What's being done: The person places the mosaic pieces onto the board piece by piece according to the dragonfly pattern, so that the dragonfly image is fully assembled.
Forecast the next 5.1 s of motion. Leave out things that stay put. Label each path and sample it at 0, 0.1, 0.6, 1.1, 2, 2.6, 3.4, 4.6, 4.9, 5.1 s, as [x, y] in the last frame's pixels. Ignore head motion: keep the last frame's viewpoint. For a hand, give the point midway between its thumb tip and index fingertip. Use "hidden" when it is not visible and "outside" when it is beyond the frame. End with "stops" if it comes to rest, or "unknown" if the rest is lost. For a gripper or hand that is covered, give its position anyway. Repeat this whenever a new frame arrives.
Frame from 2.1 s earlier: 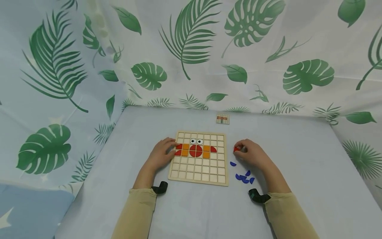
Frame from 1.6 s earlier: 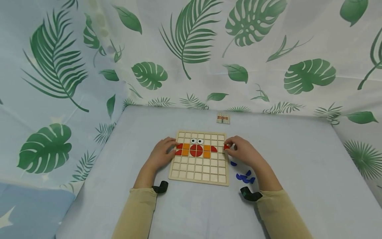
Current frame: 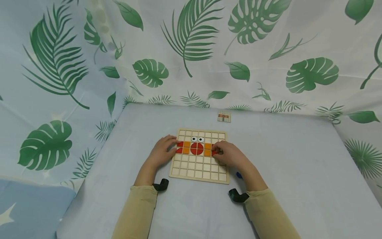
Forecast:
blue semicircle mosaic piece: [249, 172] [249, 172] [249, 172] [249, 172] [248, 171] [249, 167] [249, 166] [226, 156] [215, 154] [207, 154]
right hand: [219, 153] [219, 153] [228, 147] [251, 156] [255, 169] [254, 166] [254, 167] [232, 157] [220, 155] [213, 156]

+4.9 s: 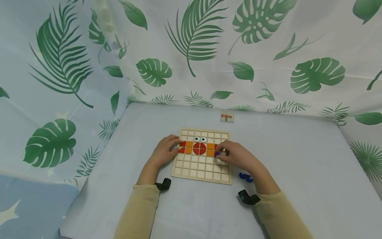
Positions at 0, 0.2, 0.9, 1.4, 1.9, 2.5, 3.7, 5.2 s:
blue semicircle mosaic piece: [217, 154] [210, 154] [201, 158] stops
right hand: [223, 156] [215, 156] [206, 158] [208, 158] [208, 158] [212, 152] [260, 171] [258, 175]

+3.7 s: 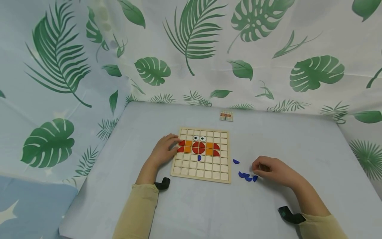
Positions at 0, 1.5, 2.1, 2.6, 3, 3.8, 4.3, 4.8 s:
blue semicircle mosaic piece: [255, 178] [251, 172] [251, 171] [238, 159] [213, 153] [196, 154] [196, 157] [196, 158]
right hand: [259, 170] [257, 173] [257, 171] [244, 161] [220, 153] [203, 155] stops

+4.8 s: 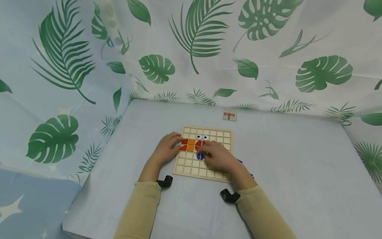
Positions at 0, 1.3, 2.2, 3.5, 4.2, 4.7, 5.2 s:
blue semicircle mosaic piece: [249, 175] [249, 175] [249, 175] [248, 175] [247, 172] [247, 170] [242, 161]
right hand: [207, 154] [214, 150] [254, 159] [254, 174] [253, 172] [254, 170] [248, 163]

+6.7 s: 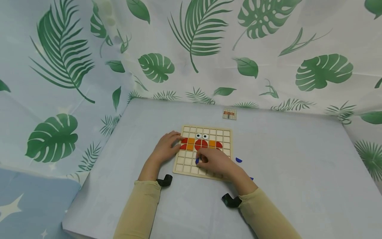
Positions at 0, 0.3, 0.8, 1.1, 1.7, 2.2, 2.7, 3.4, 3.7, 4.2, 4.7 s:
blue semicircle mosaic piece: [252, 179] [252, 179] [252, 179] [252, 179] [252, 179] [252, 179] [252, 179] [249, 178] [250, 178] [249, 171] [250, 170]
right hand: [203, 162] [203, 162] [203, 163] [203, 163] [204, 160] [225, 149] [248, 155] [255, 174] [255, 176] [254, 170] [253, 170]

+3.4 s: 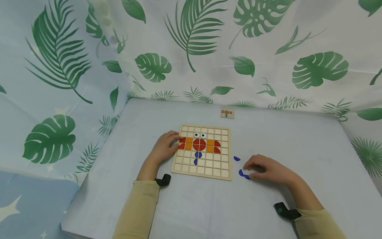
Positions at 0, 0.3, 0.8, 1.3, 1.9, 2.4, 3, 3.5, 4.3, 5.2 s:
blue semicircle mosaic piece: [247, 177] [247, 176] [247, 169] [247, 168] [247, 168] [245, 164] [226, 157] [207, 156] [200, 161] [199, 161]
right hand: [253, 172] [252, 174] [252, 168] [251, 168] [252, 168] [250, 164] [230, 159] [212, 158] [205, 163] [206, 162]

